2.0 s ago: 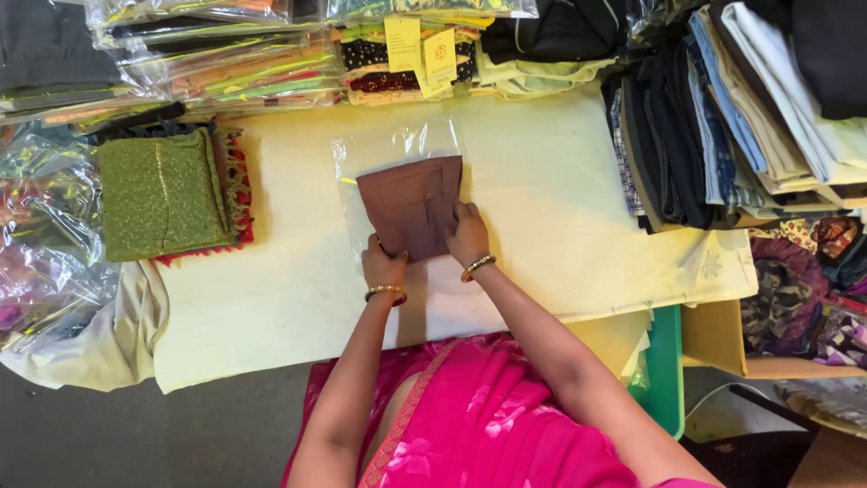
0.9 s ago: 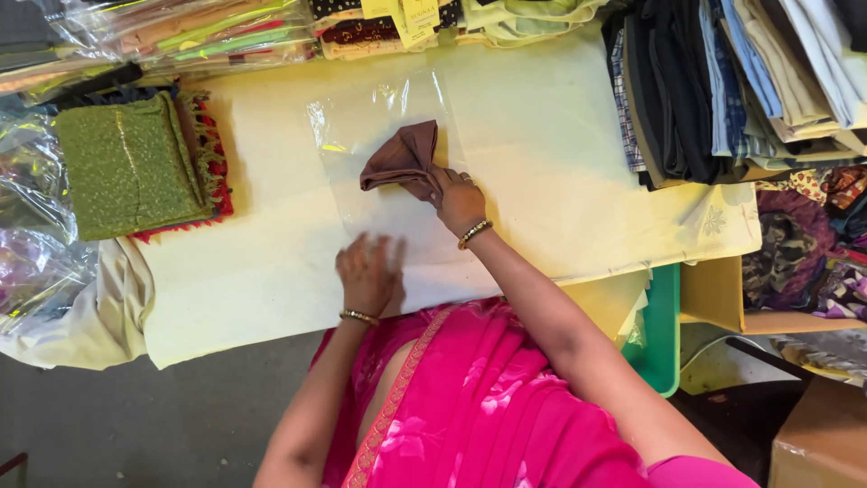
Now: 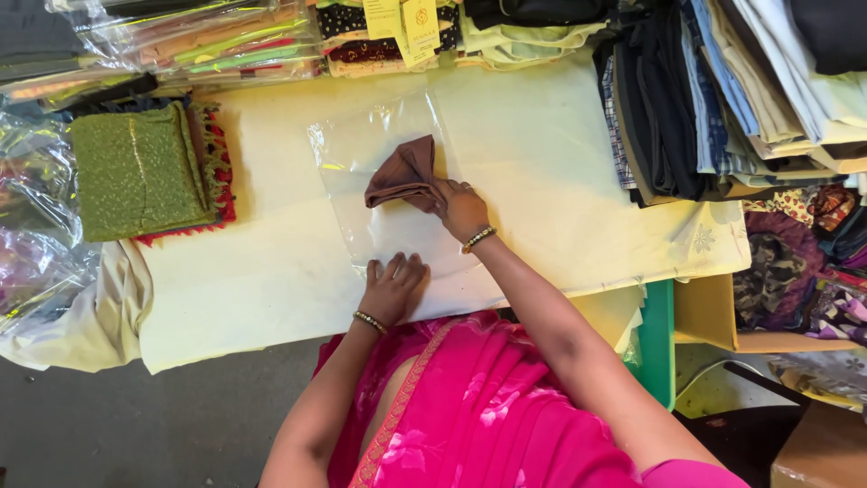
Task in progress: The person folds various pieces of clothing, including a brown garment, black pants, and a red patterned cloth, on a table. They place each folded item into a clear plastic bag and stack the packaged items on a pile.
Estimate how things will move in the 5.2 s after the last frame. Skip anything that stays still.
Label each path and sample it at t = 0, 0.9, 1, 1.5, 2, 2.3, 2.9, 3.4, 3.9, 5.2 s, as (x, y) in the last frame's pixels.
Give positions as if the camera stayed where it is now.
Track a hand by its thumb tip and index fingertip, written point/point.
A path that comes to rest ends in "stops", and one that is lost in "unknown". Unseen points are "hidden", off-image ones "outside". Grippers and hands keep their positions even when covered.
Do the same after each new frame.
brown folded garment: (405, 176) (448, 221) (417, 226) (446, 246) (415, 240) (419, 238) (421, 195) (407, 204) (413, 186) (392, 160)
flat clear plastic bag: (386, 183) (368, 168) (364, 169) (367, 184) (372, 200) (369, 205) (427, 209) (421, 202) (424, 174) (418, 161)
left hand: (411, 291)/(424, 266) (385, 211)/(391, 216) (391, 220)/(393, 219) (397, 223)/(395, 213) (399, 219)/(398, 216) (389, 210)/(391, 214) (455, 238)/(445, 240) (454, 223)/(448, 220) (487, 267)/(483, 243) (422, 291)/(420, 248)
right hand: (435, 204)/(433, 179) (485, 249)/(485, 223) (461, 250)/(456, 227) (477, 260)/(473, 242) (461, 257)/(453, 237) (451, 253)/(443, 239) (457, 233)/(460, 224) (446, 247)/(440, 233) (434, 229)/(438, 194) (414, 231)/(399, 196)

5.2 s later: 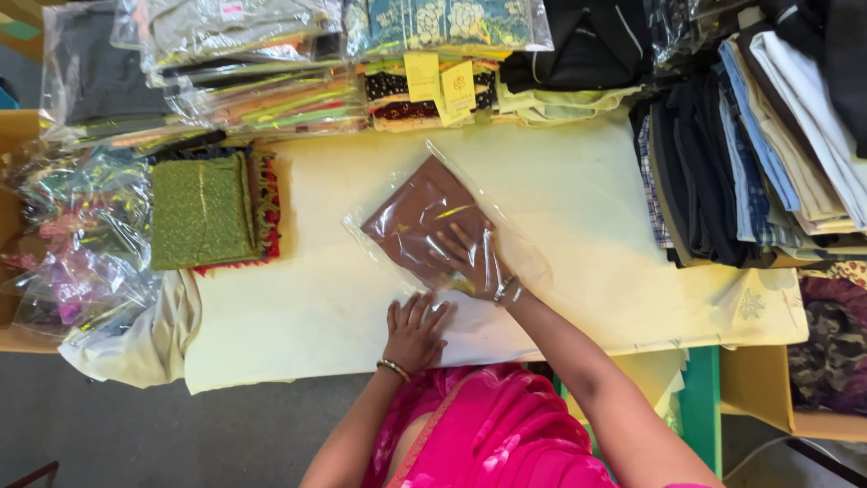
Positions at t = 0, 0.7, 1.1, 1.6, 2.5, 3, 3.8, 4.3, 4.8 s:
brown folded garment: (427, 217) (428, 223) (428, 223) (442, 241) (452, 278) (450, 293) (451, 300) (454, 300) (450, 276)
flat clear plastic bag: (444, 233) (448, 247) (448, 252) (442, 259) (447, 278) (444, 294) (447, 301) (454, 301) (450, 277)
left hand: (446, 345)/(447, 303) (426, 322)/(431, 315) (412, 300)/(399, 297) (382, 294)/(378, 292) (401, 270)/(399, 275) (404, 297)/(371, 263) (411, 371)/(421, 319) (400, 305)/(400, 290) (427, 278)/(413, 248)
right hand: (442, 285)/(431, 251) (481, 291)/(472, 261) (538, 265)/(537, 251) (522, 237)/(524, 218) (501, 265)/(509, 239) (497, 290)/(504, 266) (502, 366)/(491, 302) (516, 287)/(516, 288) (508, 260)/(506, 248)

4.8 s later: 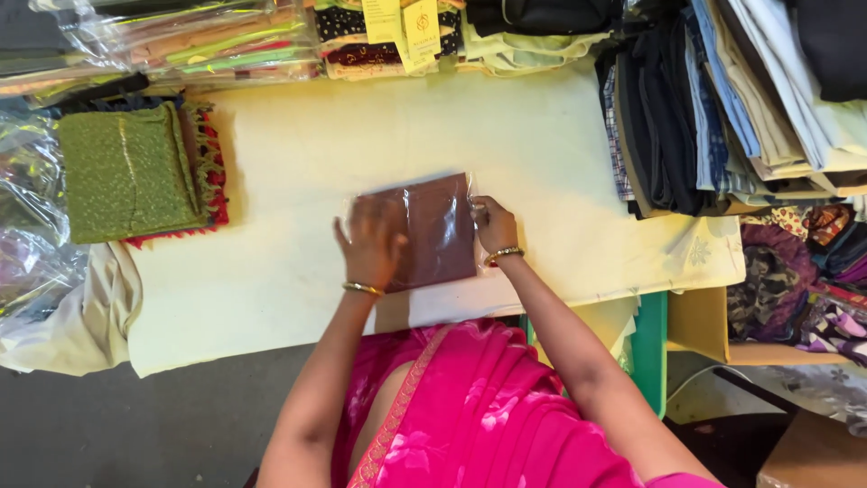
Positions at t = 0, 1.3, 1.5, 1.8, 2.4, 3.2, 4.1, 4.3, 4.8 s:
brown folded garment: (417, 233) (421, 237) (421, 237) (421, 237) (421, 237) (428, 230) (386, 220) (274, 110) outside
flat clear plastic bag: (417, 233) (417, 236) (417, 236) (417, 236) (417, 236) (428, 230) (383, 220) (266, 109) outside
left hand: (394, 235)/(377, 203) (430, 238)/(412, 197) (440, 212)/(420, 171) (450, 234)/(437, 187) (446, 237)/(437, 189) (378, 241)/(366, 228) (329, 211)/(326, 196) (197, 139)/(190, 117) outside
right hand: (476, 214)/(473, 202) (490, 222)/(494, 197) (479, 223)/(486, 193) (479, 221)/(485, 182) (487, 221)/(493, 197) (477, 235)/(504, 207) (439, 235)/(446, 236) (393, 152)/(393, 145) outside

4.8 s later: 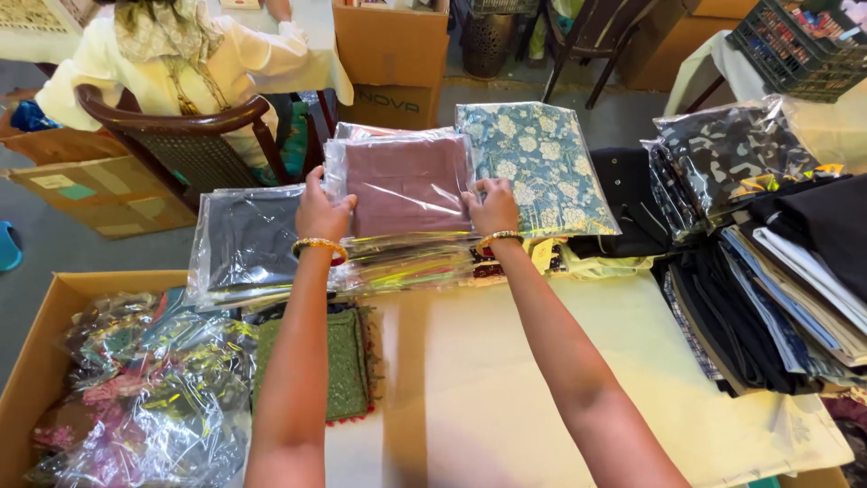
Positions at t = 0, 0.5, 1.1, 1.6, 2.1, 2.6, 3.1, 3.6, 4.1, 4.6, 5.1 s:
brown folded garment: (405, 186) (415, 194) (250, 217) (259, 242) (253, 234) (247, 250) stops
flat clear plastic bag: (401, 186) (411, 194) (248, 219) (253, 244) (247, 236) (244, 251) stops
crumpled clear plastic bags: (176, 423) (176, 423) (176, 423) (176, 423) (176, 423) (176, 423) (176, 423) (176, 423) (176, 423) (176, 423) (128, 433)
left hand: (352, 197)/(319, 167) (356, 194)/(330, 160) (239, 289)/(254, 281) (263, 277)/(225, 285) (290, 285)/(247, 286) (396, 405)/(350, 375) (487, 476)/(483, 431) outside (447, 484)/(442, 452) (231, 471)/(227, 463) (228, 428)/(217, 407)
right hand: (464, 193)/(477, 190) (470, 209)/(483, 209) (310, 226)/(307, 222) (344, 262)/(343, 237) (372, 357)/(360, 341) (467, 451)/(457, 445) (654, 466)/(650, 460) outside (704, 471)/(709, 462) (635, 460)/(644, 435) (502, 451)/(512, 397)

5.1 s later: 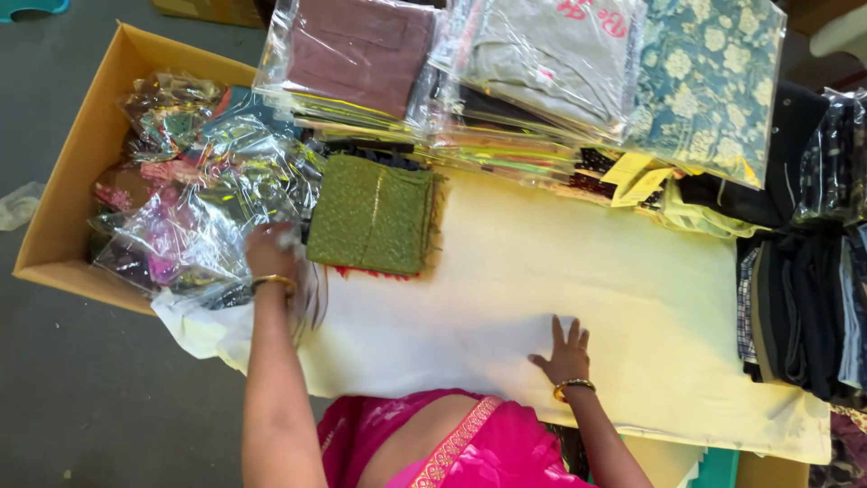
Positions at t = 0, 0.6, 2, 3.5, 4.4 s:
crumpled clear plastic bags: (210, 224) (163, 192) (164, 207) (250, 227) (250, 227)
black drawstring pants: hidden hidden hidden (547, 341) (540, 366)
left hand: (292, 247)/(285, 225) (280, 244)/(276, 234) (263, 226)/(261, 226) (529, 381)/(518, 373) (484, 309)/(514, 285)
right hand: (529, 354)/(558, 313) (523, 365)/(551, 312) (521, 373)/(554, 315) (535, 351)/(550, 327) (639, 397)/(638, 367)

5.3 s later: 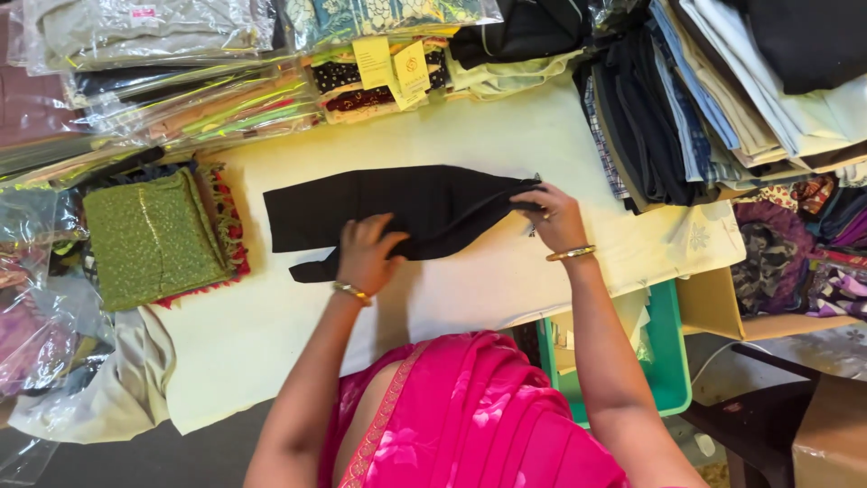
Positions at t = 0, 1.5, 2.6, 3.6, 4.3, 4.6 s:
black drawstring pants: (400, 213) (420, 169) (409, 229) (407, 235) stops
left hand: (401, 260)/(404, 236) (269, 198)/(260, 186) (292, 263)/(261, 247) (335, 305)/(311, 272) (385, 267)/(371, 237) (424, 256)/(420, 222)
right hand: (518, 211)/(516, 197) (589, 120)/(591, 95) (529, 225)/(547, 204) (532, 146)/(523, 126) (513, 238)/(493, 223) (464, 204)/(474, 173)

